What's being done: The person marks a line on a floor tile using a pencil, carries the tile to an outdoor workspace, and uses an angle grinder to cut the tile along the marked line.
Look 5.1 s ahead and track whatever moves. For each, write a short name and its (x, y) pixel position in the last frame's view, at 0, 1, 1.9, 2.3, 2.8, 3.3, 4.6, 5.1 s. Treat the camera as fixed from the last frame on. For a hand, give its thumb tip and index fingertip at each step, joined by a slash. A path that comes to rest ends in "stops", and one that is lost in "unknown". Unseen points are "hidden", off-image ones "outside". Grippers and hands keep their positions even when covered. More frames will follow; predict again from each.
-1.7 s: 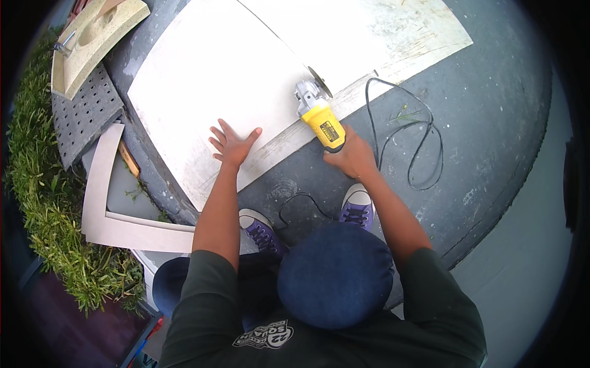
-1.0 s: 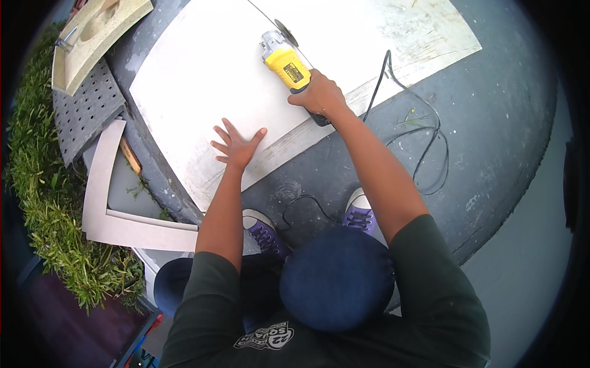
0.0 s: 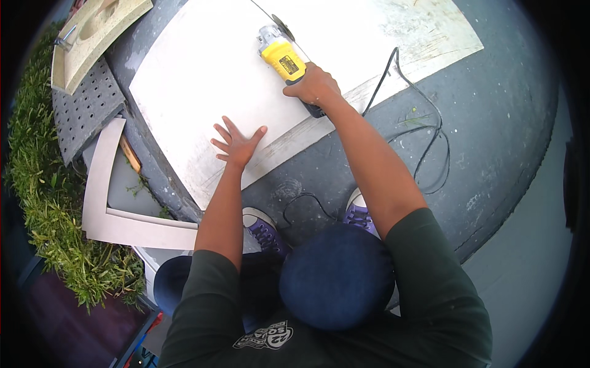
yellow angle grinder: (284, 59) (298, 75) (294, 70) (293, 70) (301, 81) (299, 77) (308, 90) (303, 84)
right hand: (288, 94)/(306, 75) (303, 111)/(320, 91) (298, 105)/(316, 87) (298, 106)/(317, 86) (306, 117)/(323, 97) (304, 113)/(321, 93) (311, 126)/(328, 105) (308, 120)/(325, 100)

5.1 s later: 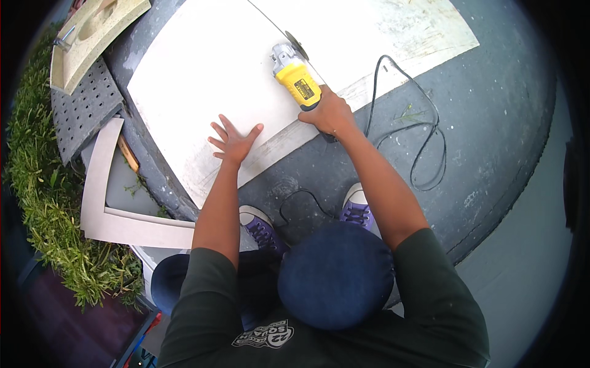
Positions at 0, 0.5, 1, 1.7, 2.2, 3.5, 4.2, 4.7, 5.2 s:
yellow angle grinder: (299, 82) (298, 80) (309, 96) (303, 87) (307, 93) (310, 97) (313, 103) (314, 103) (320, 112)
right hand: (304, 117)/(320, 98) (302, 116)/(320, 97) (312, 131)/(328, 108) (306, 122)/(323, 101) (312, 129)/(328, 106) (314, 132)/(331, 107) (319, 138)/(335, 114) (318, 139)/(335, 116) (323, 146)/(340, 123)

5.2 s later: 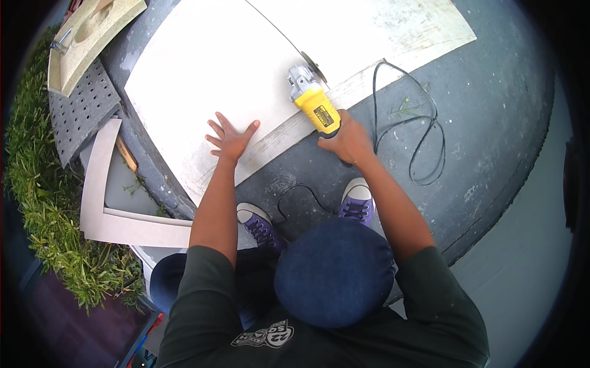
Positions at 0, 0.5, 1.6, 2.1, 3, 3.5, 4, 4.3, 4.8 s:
yellow angle grinder: (317, 107) (315, 104) (321, 112) (325, 118) (325, 122) (352, 117) (387, 112) (393, 118) (385, 113)
large off-white floor tile: (236, 64) (236, 64) (236, 64) (236, 64) (236, 64) (236, 64) (227, 65) (224, 65) (206, 91)
right hand: (321, 141)/(338, 118) (319, 138)/(335, 116) (325, 146)/(341, 123) (327, 150)/(344, 127) (330, 153)/(346, 130) (345, 158)/(359, 129) (367, 162)/(383, 133) (372, 170)/(386, 137) (369, 166)/(381, 134)

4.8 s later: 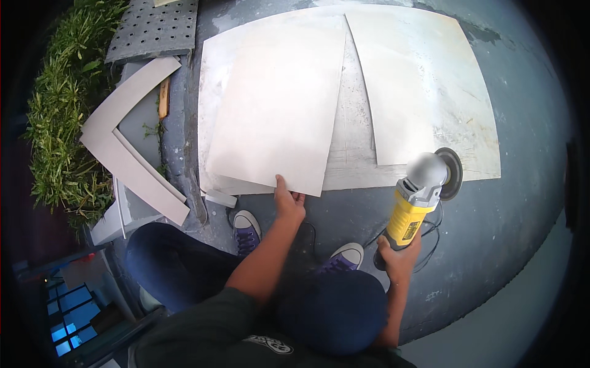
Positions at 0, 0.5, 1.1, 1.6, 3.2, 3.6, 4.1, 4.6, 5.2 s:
yellow angle grinder: (412, 206) (400, 200) (383, 185) (374, 180) (314, 98) (291, 54) (289, 45) stops
large off-white floor tile: (281, 100) (259, 111) (251, 133) (265, 111) (279, 98) stops
left hand: (278, 174)/(287, 176) (209, 179)/(222, 185) (180, 200)/(193, 202) (182, 161)/(190, 171) (246, 130)/(231, 103) (259, 145)/(236, 113) (256, 147)/(233, 112) unknown
right hand: (381, 239)/(400, 220) (371, 237)/(389, 216) (361, 224)/(377, 207) (354, 218)/(370, 197) (309, 136)/(326, 116) (289, 80)/(308, 67) (284, 66)/(304, 59) stops

